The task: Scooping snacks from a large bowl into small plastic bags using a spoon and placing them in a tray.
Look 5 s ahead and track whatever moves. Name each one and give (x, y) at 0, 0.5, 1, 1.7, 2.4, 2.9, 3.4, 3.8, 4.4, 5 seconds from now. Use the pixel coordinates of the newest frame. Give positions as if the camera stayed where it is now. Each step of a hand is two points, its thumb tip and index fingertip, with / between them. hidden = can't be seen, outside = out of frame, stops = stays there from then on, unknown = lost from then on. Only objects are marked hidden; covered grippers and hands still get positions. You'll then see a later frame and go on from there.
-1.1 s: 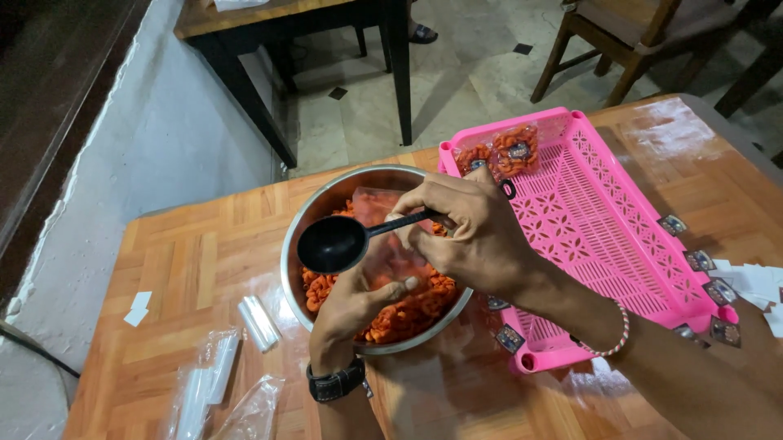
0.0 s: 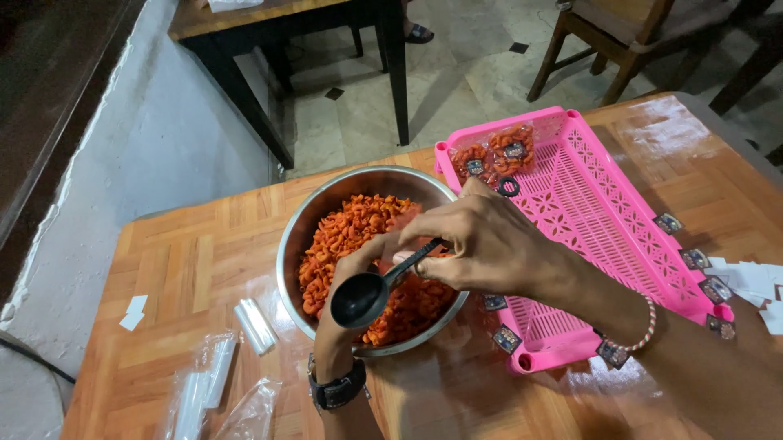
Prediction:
black plastic measuring spoon: (422, 253) (474, 231) (453, 241) (435, 191) (440, 206) (444, 214) (447, 215) (451, 198) (496, 129) (473, 210)
small clear plastic bag: (405, 248) (417, 244) (411, 247) (403, 238) (409, 232) (419, 233) (422, 233) (415, 227) (385, 216) (375, 207)
left hand: (413, 261)/(417, 235) (411, 266)/(424, 242) (421, 263)/(420, 237) (428, 303)/(422, 230) (435, 280)/(394, 210) (437, 292)/(436, 262) (432, 287)/(432, 268) (423, 273)/(421, 233) (415, 265)/(413, 234) (414, 262)/(412, 230)
right hand: (418, 260)/(404, 246) (460, 242)/(485, 241) (444, 244)/(457, 247) (416, 216)/(428, 230) (441, 224)/(392, 193) (450, 223)/(418, 229) (449, 225)/(422, 226) (425, 240)/(405, 205) (518, 126)/(464, 136) (461, 219)/(463, 220)

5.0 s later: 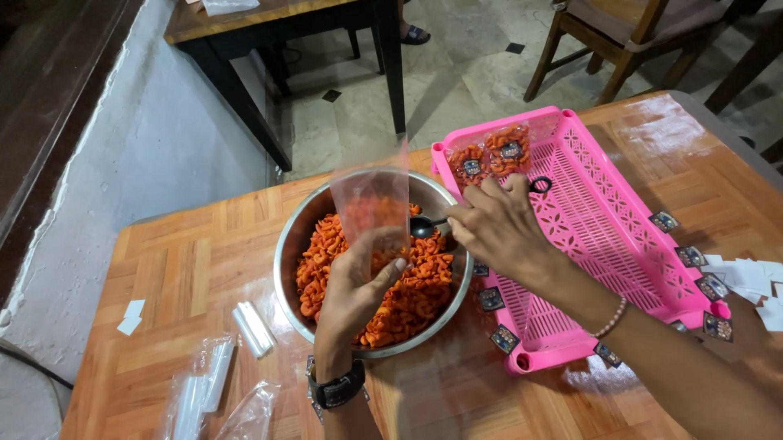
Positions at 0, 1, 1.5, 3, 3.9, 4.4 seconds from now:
black plastic measuring spoon: (470, 210) (450, 210) (449, 225) (459, 231) (444, 246) (445, 246)
right hand: (458, 220)/(460, 220) (434, 235)/(451, 232) (430, 245)/(448, 238) (439, 244)/(458, 248) (430, 254)/(454, 259) (435, 253)/(455, 266)

